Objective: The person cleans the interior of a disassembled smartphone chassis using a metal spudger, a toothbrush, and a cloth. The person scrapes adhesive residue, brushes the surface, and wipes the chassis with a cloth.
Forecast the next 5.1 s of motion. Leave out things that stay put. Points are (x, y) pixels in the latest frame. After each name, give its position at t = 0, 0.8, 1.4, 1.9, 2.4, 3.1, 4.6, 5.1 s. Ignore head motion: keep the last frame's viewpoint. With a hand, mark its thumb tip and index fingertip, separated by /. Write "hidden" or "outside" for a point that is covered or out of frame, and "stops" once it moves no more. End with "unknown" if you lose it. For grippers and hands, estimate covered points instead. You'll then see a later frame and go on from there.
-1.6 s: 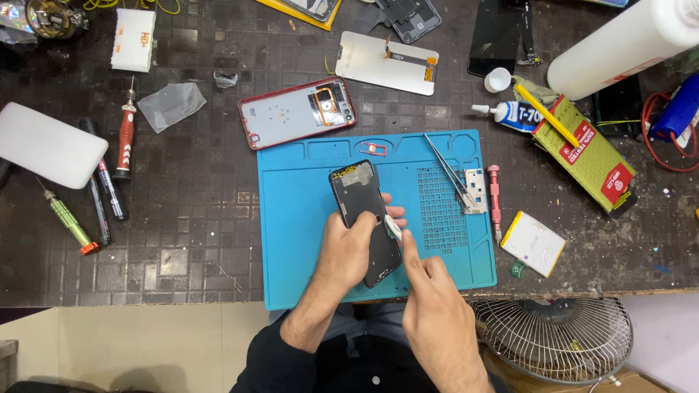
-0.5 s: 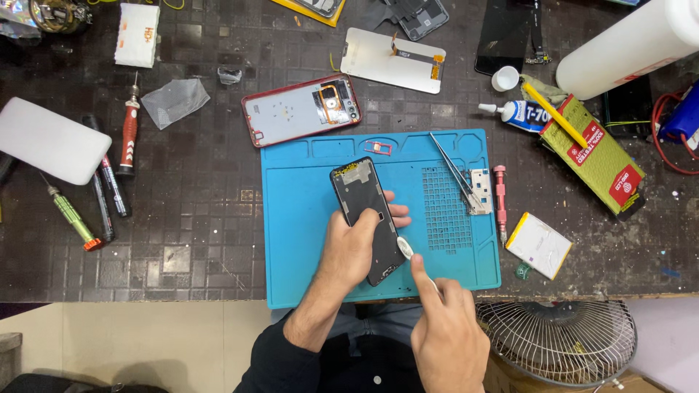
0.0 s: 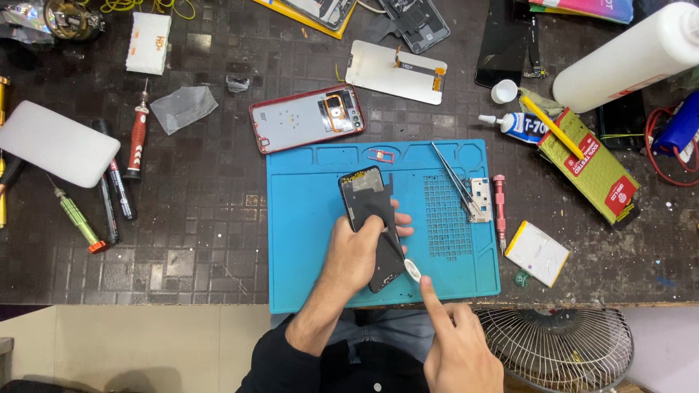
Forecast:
black smartphone chassis: (372, 228) (369, 230) (366, 231) (361, 237) (366, 240) (360, 236) (355, 231) (352, 230)
white and orange toothbrush: (436, 302) (434, 310) (566, 295) (604, 255) stops
olive green cloth: (543, 103) (543, 103) (543, 103) (543, 103) (543, 103) (554, 57) (392, 274) (399, 274)
left hand: (376, 217)/(395, 206) (376, 221)/(396, 209) (372, 226)/(393, 203) (366, 230)/(388, 206) (370, 237)/(394, 211) (359, 225)/(388, 208) (348, 212)/(382, 202) (345, 211)/(378, 201)
right hand: (446, 335)/(427, 275) (434, 339)/(420, 278) (543, 302)/(557, 258) (588, 263)/(589, 242) (574, 191)/(576, 177) (563, 68)/(576, 67) (395, 288)/(388, 277) (407, 278)/(413, 269)

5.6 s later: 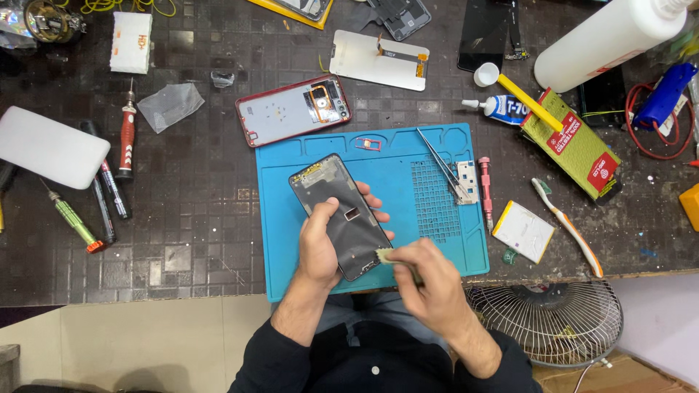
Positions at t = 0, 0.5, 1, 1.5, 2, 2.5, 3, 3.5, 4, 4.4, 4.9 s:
black smartphone chassis: (341, 217) (338, 217) (350, 218) (361, 218) (353, 206) (355, 205) (338, 198) (365, 237) stops
white and orange toothbrush: (569, 226) (569, 226) (569, 226) (569, 226) (569, 226) (569, 226) (569, 226) (584, 226) (613, 214) (640, 235) (620, 231)
olive green cloth: (388, 257) (397, 303) (402, 302) (407, 299) (429, 254) (443, 251) (540, 206) (540, 206) (566, 192) (582, 206) (570, 210)
left hand: (331, 200)/(363, 189) (329, 203)/(360, 189) (337, 206)/(370, 187) (367, 225)/(388, 213) (394, 237)/(394, 228) (395, 236)/(395, 222) (385, 211)/(387, 203) (403, 240)/(417, 232) (395, 272)/(420, 270) (394, 279)/(389, 240) (414, 262)/(412, 211)
right hand: (397, 261)/(397, 247) (380, 268)/(375, 267) (397, 262)/(389, 251) (412, 253)/(402, 246) (427, 254)/(435, 243) (455, 232)/(468, 232) (590, 239)/(599, 223) (571, 234)/(585, 226) (600, 222)/(602, 221) (619, 227)/(632, 225) (606, 239)/(604, 190)

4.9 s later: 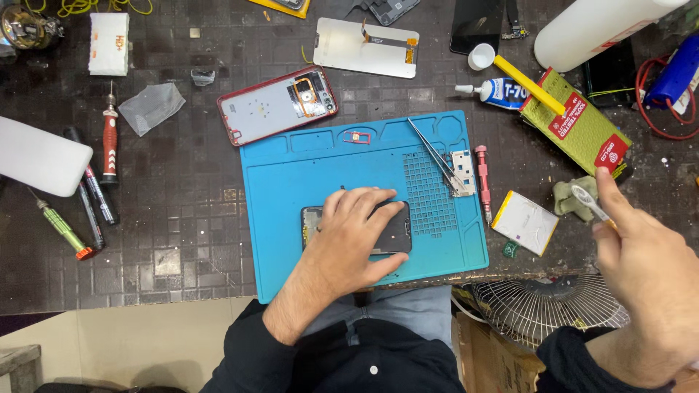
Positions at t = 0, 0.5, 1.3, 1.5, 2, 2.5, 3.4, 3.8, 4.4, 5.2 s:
white and orange toothbrush: (614, 226) (504, 250) (475, 247) (472, 247) (471, 252) (471, 257) (468, 259) (471, 259) (485, 267) (497, 256)
left hand: (402, 259)/(398, 206) (403, 257)/(396, 205) (402, 256)/(394, 204) (402, 256)/(394, 203) (401, 256)/(394, 204) (400, 256)/(394, 204) (401, 256)/(393, 204) (401, 256)/(393, 205) (402, 255)/(395, 207) (405, 256)/(401, 234)
right hand: (606, 229)/(604, 177) (464, 250)/(441, 220) (437, 243)/(416, 222) (435, 246)/(417, 225) (435, 250)/(415, 227) (437, 253)/(412, 226) (436, 255)/(412, 229) (435, 256)/(414, 227) (455, 260)/(442, 235) (472, 247)/(464, 224)

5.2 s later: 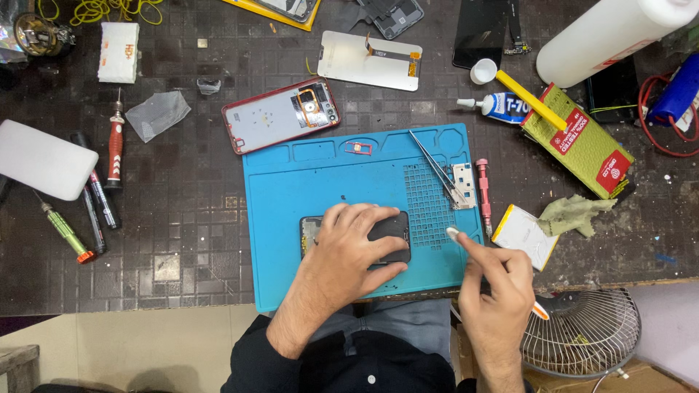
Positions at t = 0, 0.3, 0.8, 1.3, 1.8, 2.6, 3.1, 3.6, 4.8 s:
white and orange toothbrush: (498, 273) (567, 209) (552, 189) stops
metal tweezers: (437, 167) (437, 167) (434, 159) (464, 263) (464, 262) (460, 263) (443, 274) (446, 275) (461, 284)
right hand: (472, 263)/(465, 239) (536, 198)/(540, 173) (446, 173)/(455, 168) (438, 251)/(447, 247) (434, 252)/(448, 246) (430, 250)/(445, 247) (417, 254)/(433, 253) (418, 254)/(435, 254) (431, 262)/(454, 259)

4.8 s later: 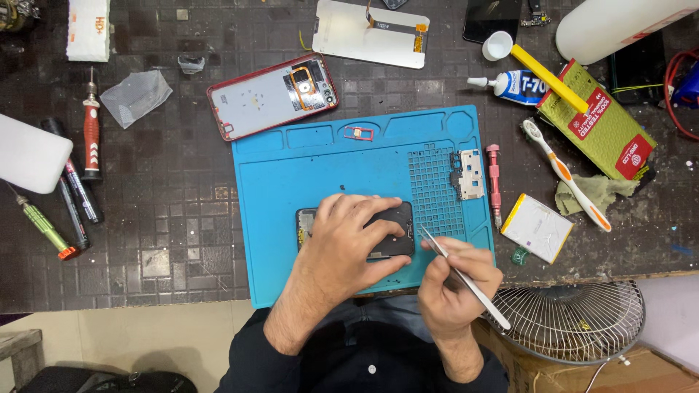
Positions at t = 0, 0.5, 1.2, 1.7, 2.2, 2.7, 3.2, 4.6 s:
black smartphone chassis: (355, 233) (355, 233) (355, 233) (355, 233) (355, 233) (355, 233) (348, 249) (340, 231)
metal tweezers: (466, 279) (515, 291) (508, 320) (438, 346) (381, 368) (519, 288) (491, 255) (427, 238)
left hand: (405, 262)/(393, 236) (423, 311)/(405, 300) outside unknown
right hand: (434, 256)/(459, 253) (507, 286)/(518, 268) (534, 312)/(517, 329) (413, 362)/(391, 343) (390, 390)/outside (539, 291)/(494, 284) (504, 258)/(480, 244) (401, 262)/(416, 268)

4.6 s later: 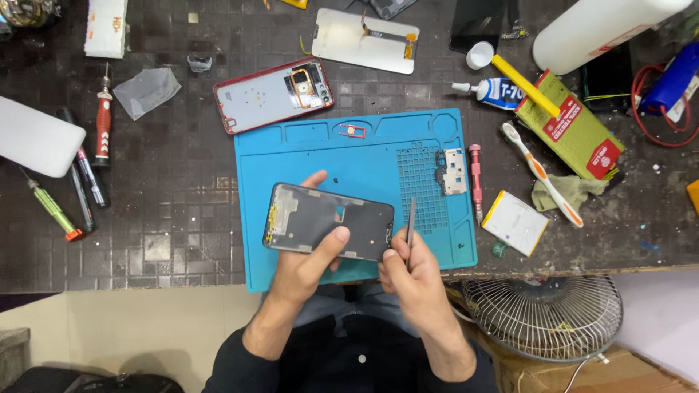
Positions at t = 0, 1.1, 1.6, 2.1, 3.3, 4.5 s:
black smartphone chassis: (329, 223) (328, 242) stops
metal tweezers: (410, 231) (418, 265) (421, 271) (423, 268) (426, 263) (423, 253)
left hand: (343, 235)/(325, 185) (353, 239)/(339, 206) stops
right hand: (387, 254)/(400, 259) (392, 248)/(404, 243) (392, 250)/(403, 245) (392, 248)/(405, 242) (394, 244)/(407, 240) (394, 240)/(407, 233)

